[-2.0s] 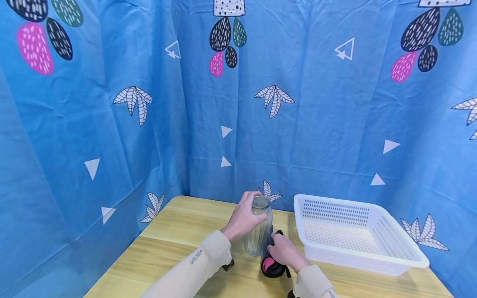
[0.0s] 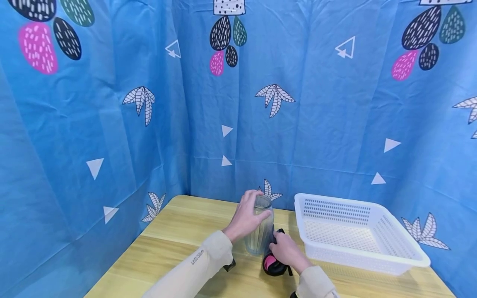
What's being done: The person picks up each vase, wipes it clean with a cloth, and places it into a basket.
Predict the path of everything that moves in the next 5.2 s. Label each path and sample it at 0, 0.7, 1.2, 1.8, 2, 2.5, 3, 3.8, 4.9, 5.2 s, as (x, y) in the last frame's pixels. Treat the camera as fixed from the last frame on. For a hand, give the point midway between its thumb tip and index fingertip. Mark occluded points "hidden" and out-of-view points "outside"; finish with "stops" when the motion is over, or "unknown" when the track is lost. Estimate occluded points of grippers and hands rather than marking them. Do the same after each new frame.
dark gray and pink cloth: (274, 256) (278, 230) (276, 230) (273, 258) (273, 257) (275, 244) (277, 233) (273, 257) (275, 244) (274, 258)
right hand: (270, 239) (277, 211) (275, 214) (268, 242) (269, 240) (272, 226) (275, 216) (268, 240) (272, 226) (268, 242)

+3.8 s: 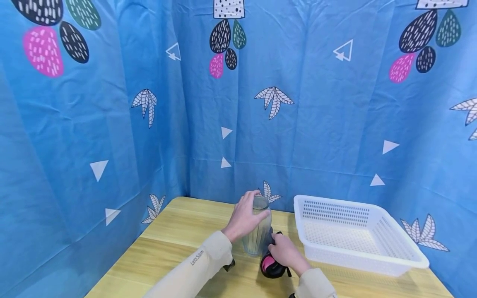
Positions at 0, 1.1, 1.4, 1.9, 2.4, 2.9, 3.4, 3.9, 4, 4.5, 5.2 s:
dark gray and pink cloth: (272, 257) (274, 245) (273, 259) (274, 253) (277, 229) (274, 240) (272, 255) (277, 238) (277, 232) (276, 234) (273, 257)
right hand: (268, 241) (272, 227) (268, 243) (269, 235) (274, 211) (271, 225) (268, 242) (272, 219) (272, 212) (272, 219) (268, 243)

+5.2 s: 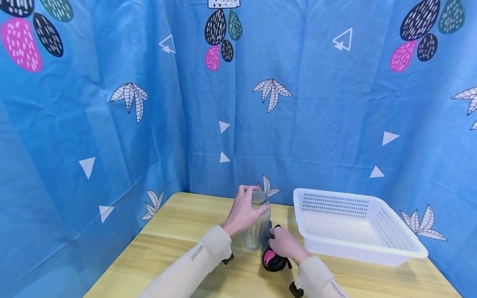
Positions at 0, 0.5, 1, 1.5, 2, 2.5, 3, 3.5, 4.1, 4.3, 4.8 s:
dark gray and pink cloth: (273, 251) (275, 235) (274, 223) (272, 250) (272, 242) (273, 222) (273, 236) (271, 250) (272, 232) (272, 225) (271, 235)
right hand: (267, 237) (270, 217) (270, 207) (266, 234) (268, 225) (272, 204) (269, 220) (265, 235) (270, 214) (271, 207) (269, 219)

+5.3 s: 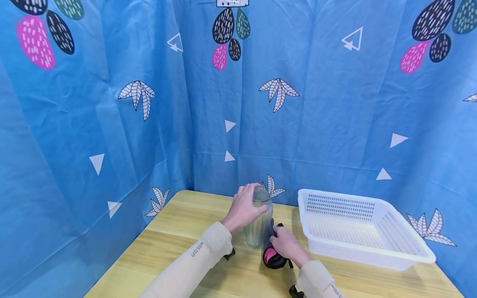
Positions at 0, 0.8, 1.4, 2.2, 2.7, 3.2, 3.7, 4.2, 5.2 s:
dark gray and pink cloth: (274, 249) (277, 227) (276, 236) (278, 234) (277, 224) (275, 250) (276, 245) (278, 228) (276, 253)
right hand: (269, 232) (275, 208) (273, 220) (275, 217) (276, 208) (270, 233) (272, 227) (275, 210) (270, 236)

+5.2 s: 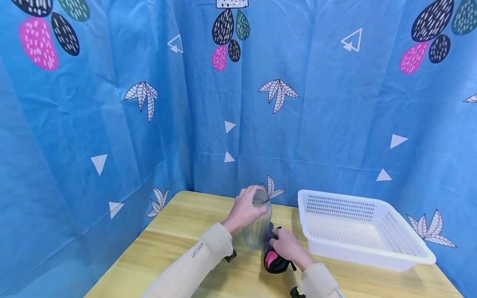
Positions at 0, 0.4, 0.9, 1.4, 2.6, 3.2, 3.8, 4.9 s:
dark gray and pink cloth: (275, 253) (277, 237) (279, 229) (275, 250) (278, 227) (274, 252) (279, 233) (275, 252)
right hand: (269, 236) (273, 218) (275, 213) (270, 234) (274, 212) (269, 237) (276, 215) (270, 236)

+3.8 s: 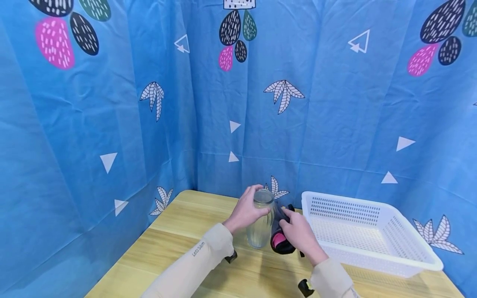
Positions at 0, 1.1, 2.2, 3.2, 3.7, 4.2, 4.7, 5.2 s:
dark gray and pink cloth: (281, 232) (277, 251) (279, 222) (277, 241) (278, 211) (278, 212) (277, 234) (276, 244)
right hand: (278, 214) (272, 235) (277, 207) (273, 224) (277, 196) (281, 201) (276, 223) (277, 232)

